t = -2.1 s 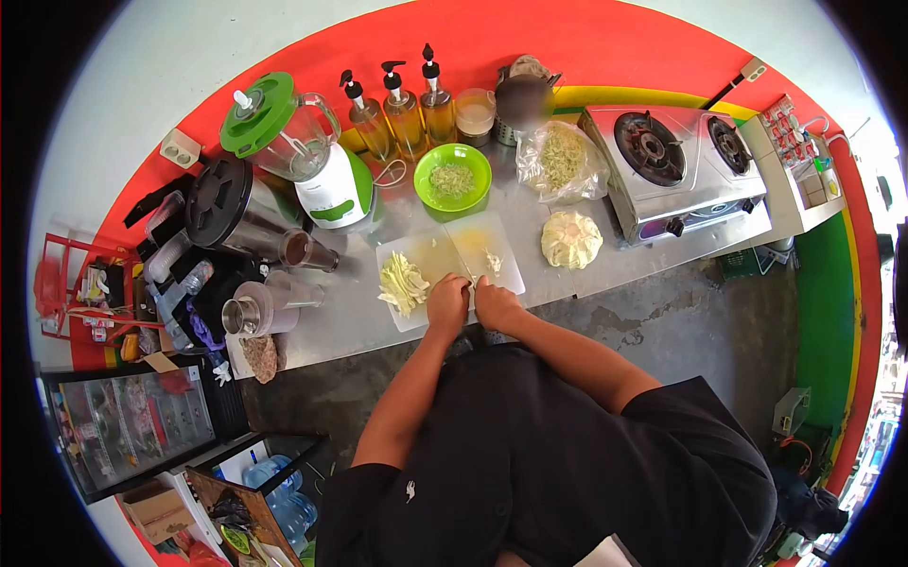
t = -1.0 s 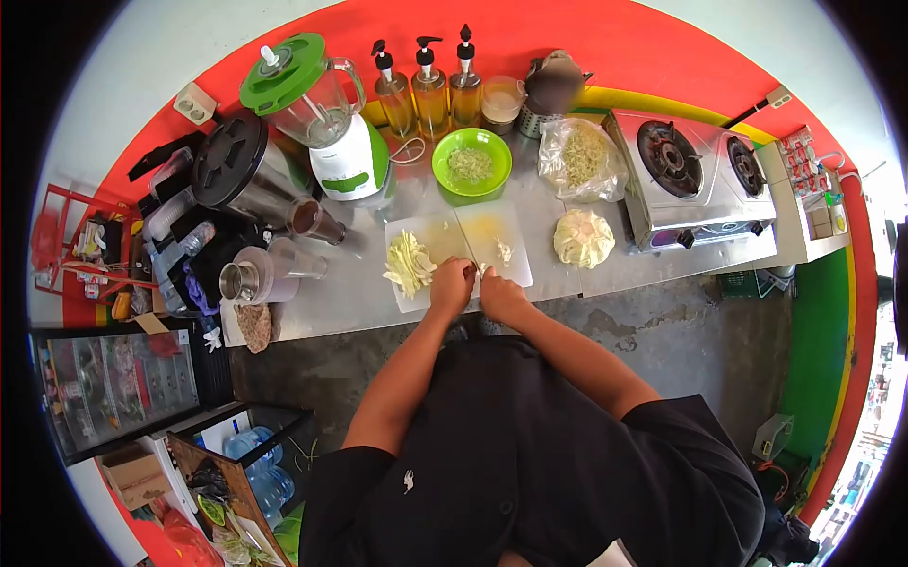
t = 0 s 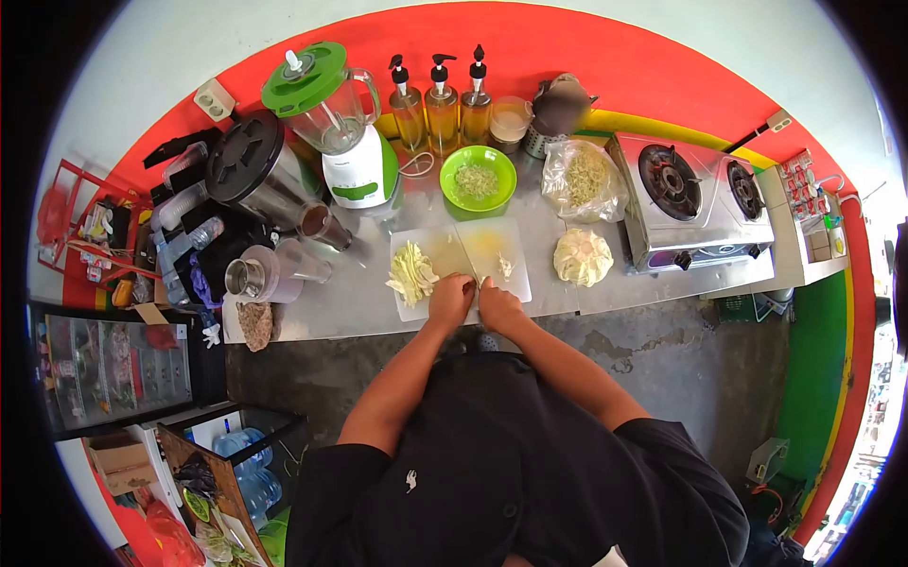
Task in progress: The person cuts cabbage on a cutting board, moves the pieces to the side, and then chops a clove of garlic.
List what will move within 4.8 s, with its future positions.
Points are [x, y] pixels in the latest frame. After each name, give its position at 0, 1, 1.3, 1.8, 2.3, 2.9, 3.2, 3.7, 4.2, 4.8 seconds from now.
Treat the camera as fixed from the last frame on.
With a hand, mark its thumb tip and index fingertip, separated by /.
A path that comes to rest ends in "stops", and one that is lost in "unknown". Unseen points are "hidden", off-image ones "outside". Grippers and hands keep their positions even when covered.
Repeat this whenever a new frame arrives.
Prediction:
kitchen knife: [472, 266] [470, 272] [470, 270] [470, 271] [467, 270] [466, 274] [467, 271] [456, 280] [499, 262] [464, 262]
left hand: [473, 283]/[472, 283] [472, 286]/[469, 285] [471, 286]/[470, 285] [470, 288]/[470, 283] [467, 287]/[469, 285] [467, 287]/[468, 286] [466, 288]/[467, 287] [455, 298]/[455, 297] [438, 299]/[440, 292] [433, 286]/[433, 275]
right hand: [488, 305]/[492, 289] [485, 307]/[489, 294] [486, 316]/[491, 300] [484, 307]/[489, 294] [484, 313]/[490, 298] [480, 309]/[486, 297] [478, 314]/[486, 299] [472, 329]/[483, 310] [503, 310]/[519, 297] [463, 304]/[477, 293]

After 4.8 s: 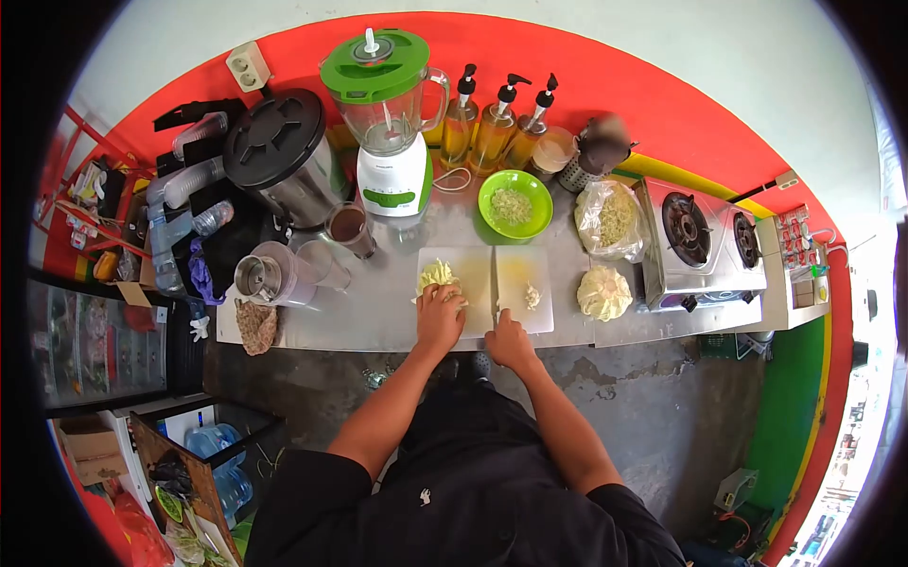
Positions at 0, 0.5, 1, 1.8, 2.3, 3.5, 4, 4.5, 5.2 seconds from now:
kitchen knife: [495, 288] [523, 302] [514, 298] [520, 307] [514, 301] [507, 292] stops
handful of cabbage strips: [440, 288] [446, 292] [457, 279] [496, 307] [498, 310] stops
left hand: [462, 309]/[464, 298] [458, 295]/[456, 291] [444, 274]/[449, 271] [502, 303]/[502, 296] [503, 308]/[504, 302] [501, 310]/[503, 302] [501, 308]/[504, 301] [498, 312]/[504, 303] [502, 318]/[504, 308]
right hand: [491, 330]/[505, 319] [526, 351]/[537, 337] [527, 343]/[535, 328] [523, 351]/[533, 334] [520, 344]/[528, 333] [515, 336]/[523, 318] [515, 343]/[522, 328] [511, 333]/[520, 318] [507, 332]/[518, 314]

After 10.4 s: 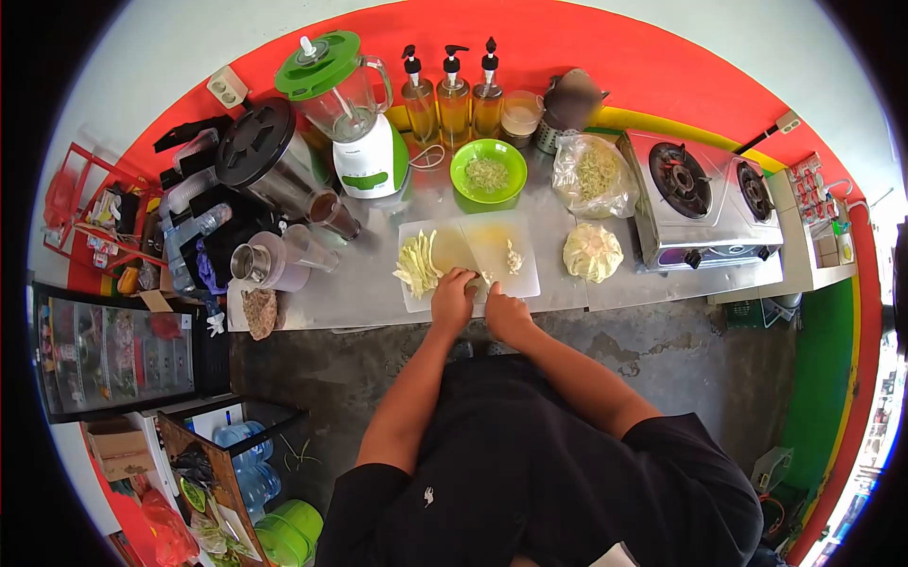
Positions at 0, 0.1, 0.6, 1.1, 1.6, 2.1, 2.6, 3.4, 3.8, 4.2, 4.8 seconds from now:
kitchen knife: [480, 269] [478, 266] [478, 267] [477, 263] [474, 266] [476, 266] [475, 274] [471, 265] [507, 258] [502, 263] [492, 276]
right hand: [495, 307]/[501, 291] [492, 303]/[497, 285] [495, 309]/[497, 287] [493, 305]/[497, 286] [494, 317]/[497, 286] [500, 320]/[499, 291] [497, 323]/[500, 291] [488, 306]/[492, 281] [520, 308]/[530, 291] [516, 309]/[524, 295] [508, 326]/[518, 306]

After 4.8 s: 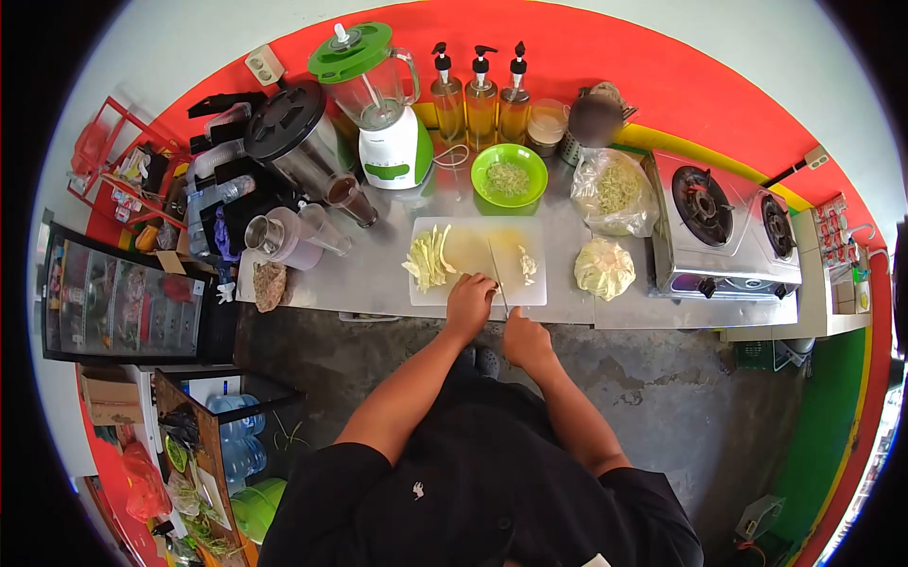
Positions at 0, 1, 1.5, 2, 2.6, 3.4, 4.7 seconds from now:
right hand: [509, 331]/[522, 313] [496, 320]/[509, 305] [496, 315]/[510, 299] [493, 324]/[509, 308] [494, 317]/[510, 303] [488, 315]/[504, 302] [486, 323]/[501, 308]

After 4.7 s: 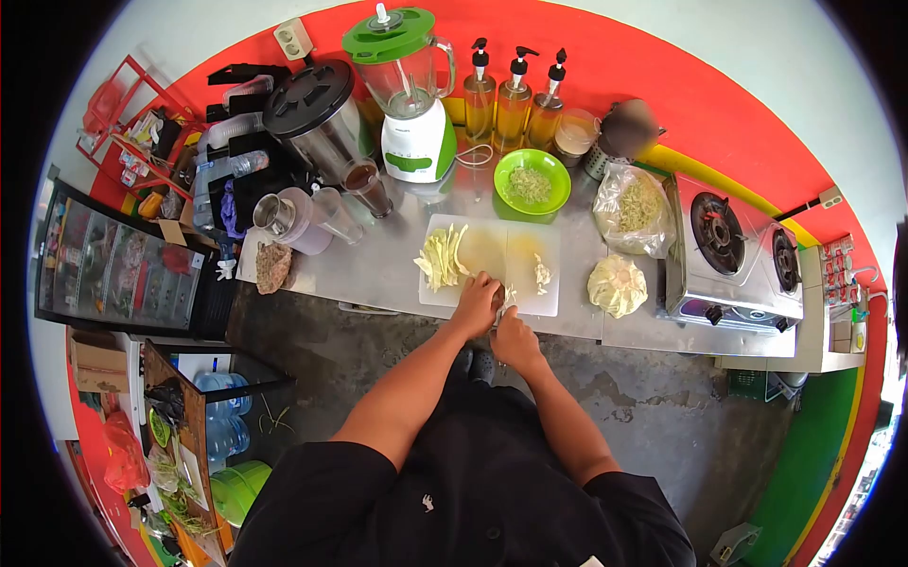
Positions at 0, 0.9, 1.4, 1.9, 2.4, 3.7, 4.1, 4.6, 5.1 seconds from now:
kitchen knife: [505, 275] [503, 276] [502, 278] [502, 282] [536, 270] [505, 280] stops
right hand: [495, 329]/[512, 315] [494, 323]/[512, 311] [494, 330]/[512, 318] [490, 336]/[509, 325] [525, 316]/[541, 307] [497, 329]/[515, 318] stops

